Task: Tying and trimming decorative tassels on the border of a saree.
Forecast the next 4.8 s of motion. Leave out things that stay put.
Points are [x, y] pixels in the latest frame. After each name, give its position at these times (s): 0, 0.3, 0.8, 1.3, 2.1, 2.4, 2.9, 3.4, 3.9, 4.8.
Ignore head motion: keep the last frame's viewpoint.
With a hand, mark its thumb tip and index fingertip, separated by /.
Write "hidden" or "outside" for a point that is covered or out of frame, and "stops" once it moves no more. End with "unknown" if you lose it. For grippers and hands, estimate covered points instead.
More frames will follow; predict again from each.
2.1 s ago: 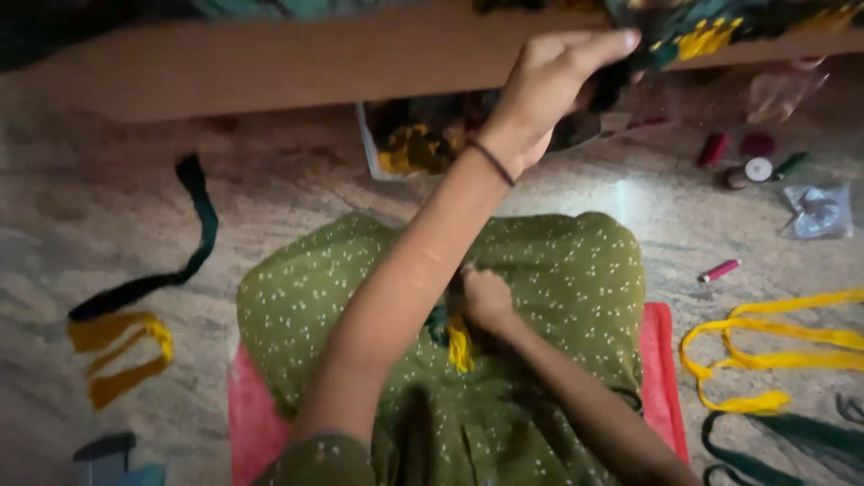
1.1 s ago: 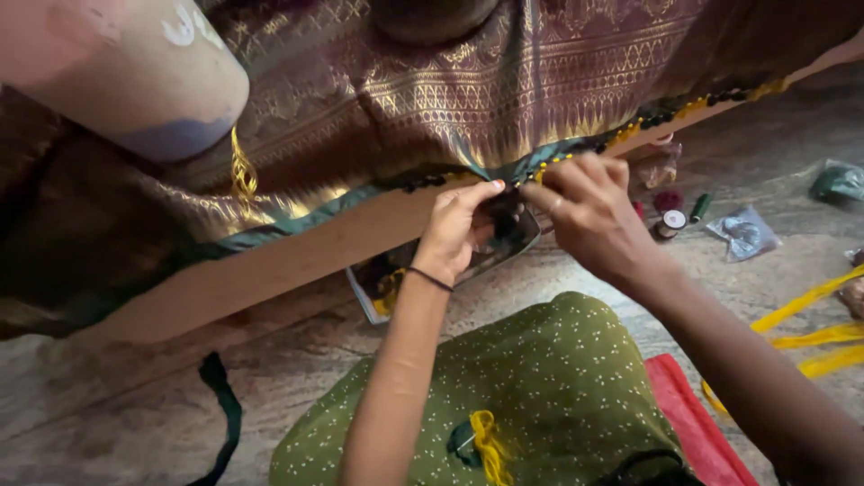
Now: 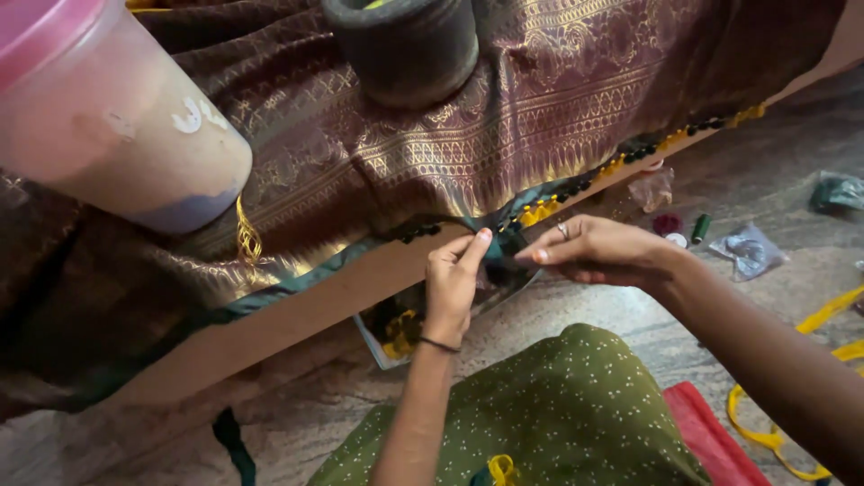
dark brown comb: [567, 267] [574, 326] [552, 459] stops
maroon and gold saree: [432, 149] [431, 149] [432, 148] [408, 153] [408, 148] [414, 145] [399, 151] [383, 146] [403, 149] [391, 146]
dark green thread bundle with needle: [499, 257] [499, 243] [489, 251] [489, 243] [476, 246] [478, 254] [487, 238] [463, 249] stops
left hand: [485, 235]/[494, 245] [488, 241]/[501, 243] [484, 256]/[483, 255] [479, 232]/[482, 235] [486, 243]/[478, 236] [483, 247]/[470, 237] [486, 224]/[482, 233] [465, 234]/[464, 229] stops
right hand: [538, 255]/[523, 262] [558, 318]/[546, 320] [475, 230]/[472, 245] [488, 249]/[475, 248] [484, 225]/[477, 230] [492, 233]/[484, 241] [490, 244]/[476, 247] [488, 250]/[493, 231] [250, 264]/[245, 254] unknown

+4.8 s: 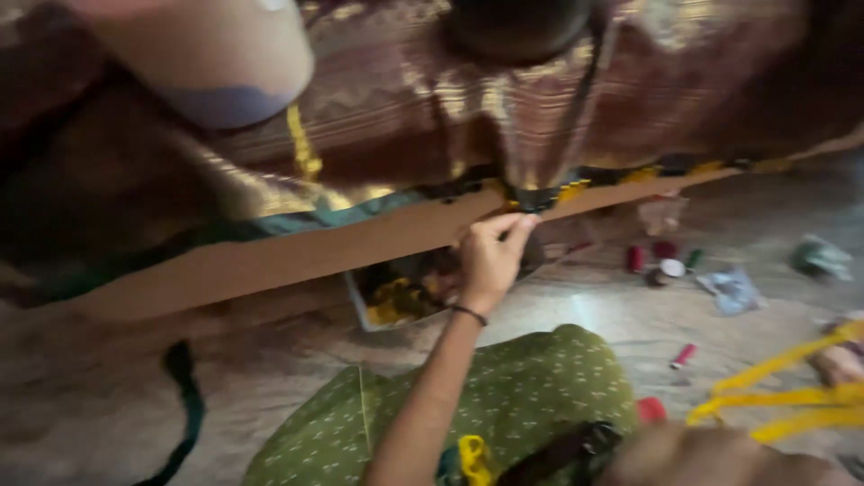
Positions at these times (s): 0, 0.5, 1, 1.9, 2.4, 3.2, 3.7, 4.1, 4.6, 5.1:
maroon and gold saree: [479, 108] [494, 107] [500, 107] [491, 122] [484, 119] [484, 122] [508, 129] [479, 132] [500, 126] [465, 132]
dark green thread bundle with needle: [524, 227] [533, 226] [532, 221] [521, 238] [517, 237] [519, 246] [540, 259] [519, 245] [515, 253] [502, 239]
thin gold thread strand: hidden hidden hidden outside outside [620, 251] [555, 234] [541, 228] [525, 233] [510, 237]
left hand: [532, 217]/[530, 217] [534, 216]/[530, 214] [534, 212]/[527, 210] [526, 215]/[529, 215] [520, 212]/[525, 216] [525, 221]/[526, 225] [546, 233]/[559, 237] [524, 234]/[522, 236] [528, 234]/[524, 231] [505, 240]/[509, 242]

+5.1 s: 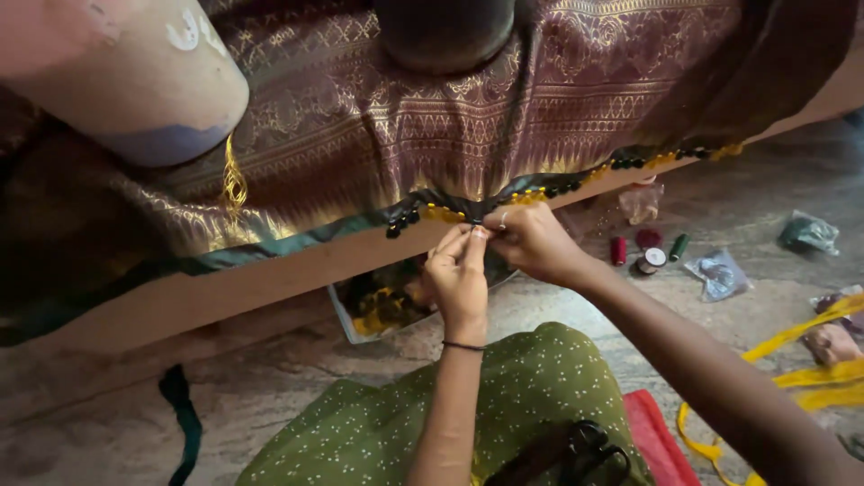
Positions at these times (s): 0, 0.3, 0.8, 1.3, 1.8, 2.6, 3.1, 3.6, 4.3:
dark green thread bundle with needle: [478, 232] [480, 235] [479, 239] [477, 243] [477, 246] [478, 249] [476, 249] [488, 246] [500, 241]
right hand: [491, 238]/[489, 228] [526, 231]/[509, 222] [479, 219]/[471, 207] [534, 247]/[514, 234] [474, 238]/[469, 230] [496, 242]/[492, 228] [511, 237]/[509, 226] [511, 224]/[506, 224] [513, 225]/[506, 229]

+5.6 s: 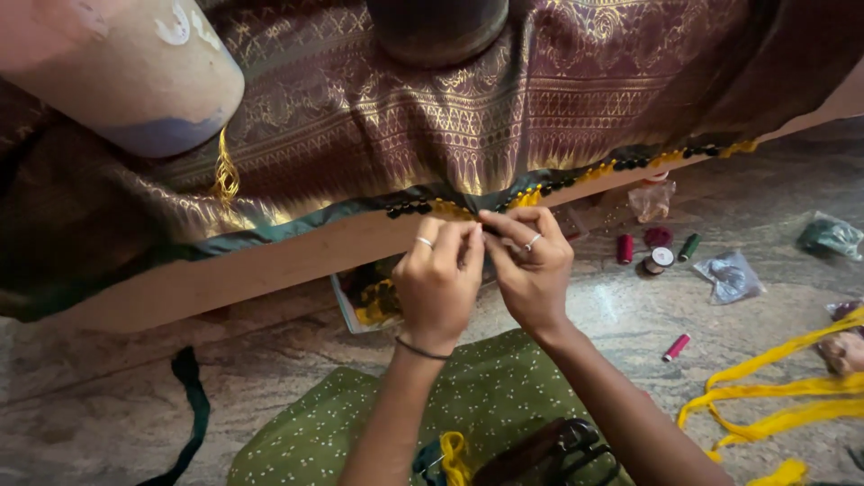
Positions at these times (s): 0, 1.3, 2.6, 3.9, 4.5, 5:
large black-handled scissors: [574, 459] [574, 459] [574, 459] [574, 459] outside outside
maroon and gold saree: [421, 124] [418, 135] [418, 135] [442, 134] stops
thin gold thread strand: [482, 227] [491, 228] [486, 230] [491, 234] [470, 227] [457, 234]
left hand: [477, 228]/[470, 229] [483, 232]/[480, 224] [478, 226]/[476, 224] [471, 228]/[484, 231] [471, 227]/[465, 230] [451, 239]/[453, 233]
right hand: [486, 235]/[487, 212] [500, 227]/[500, 228] [497, 231]/[494, 226] [512, 250]/[513, 249] outside/[567, 466] outside/[604, 483]

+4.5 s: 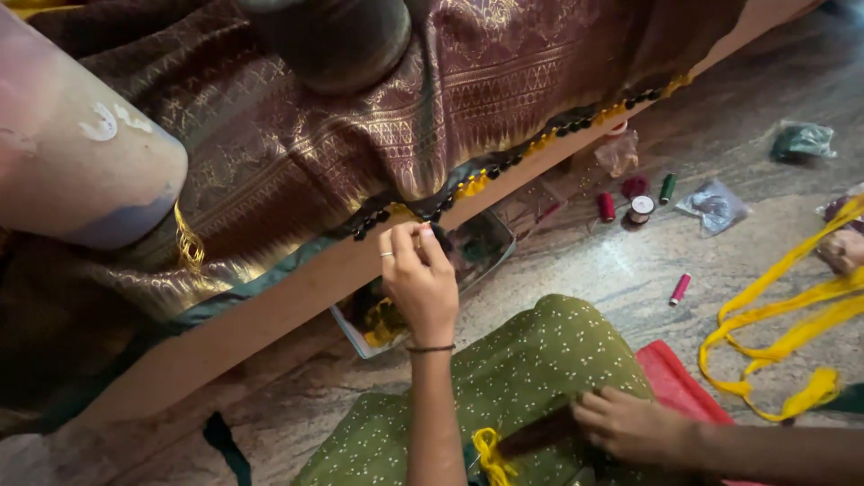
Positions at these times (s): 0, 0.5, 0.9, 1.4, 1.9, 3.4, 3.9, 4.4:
large black-handled scissors: [601, 459] [587, 457] outside [566, 308] [535, 296] [602, 213] [579, 222] [548, 221]
dark green thread bundle with needle: [439, 240] [437, 245] [436, 244] [437, 249] [433, 250] [457, 249] stops
left hand: [424, 226]/[420, 230] [413, 241]/[415, 235] [411, 243]/[414, 239] [413, 248]/[416, 245] [415, 248]/[417, 249] [455, 225]/[470, 226] [451, 230]/[467, 229] [448, 230]/[464, 230]
right hand: [606, 444]/[590, 427] [644, 451]/[630, 432] [667, 483]/[661, 482] [623, 362]/[640, 362] [584, 331]/[607, 336] [664, 269]/[671, 240] [651, 279]/[635, 222] [625, 267]/[604, 207]

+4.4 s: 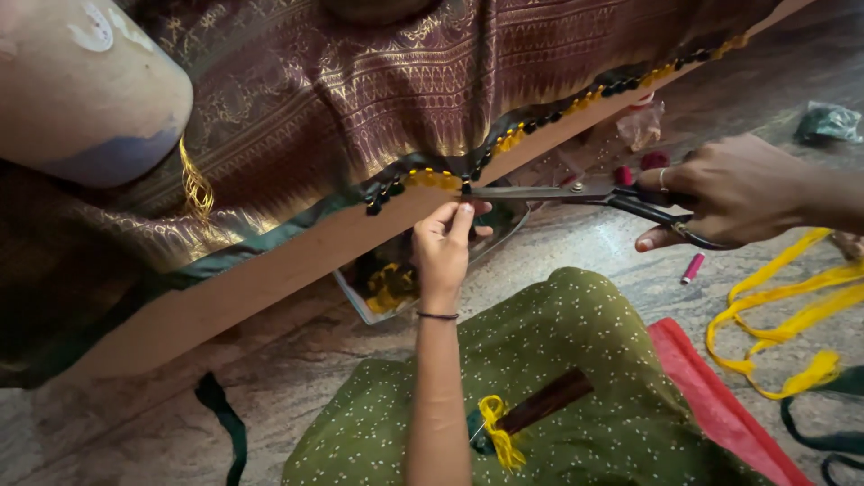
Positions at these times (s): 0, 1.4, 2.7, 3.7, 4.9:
large black-handled scissors: [581, 194] [676, 432] hidden hidden hidden
maroon and gold saree: [389, 97] [368, 93] [368, 93] [395, 86] [411, 94]
dark green thread bundle with needle: [470, 227] [452, 231] [558, 342] stops
left hand: [466, 202]/[482, 203] [437, 215]/[451, 213] [428, 201]/[422, 190] [468, 187]/[474, 188] [449, 166]/[452, 159]
right hand: [653, 249]/[631, 187] [686, 453]/[696, 421] [583, 181]/[582, 171] [713, 34]/[695, 38] [648, 470]/[641, 462]

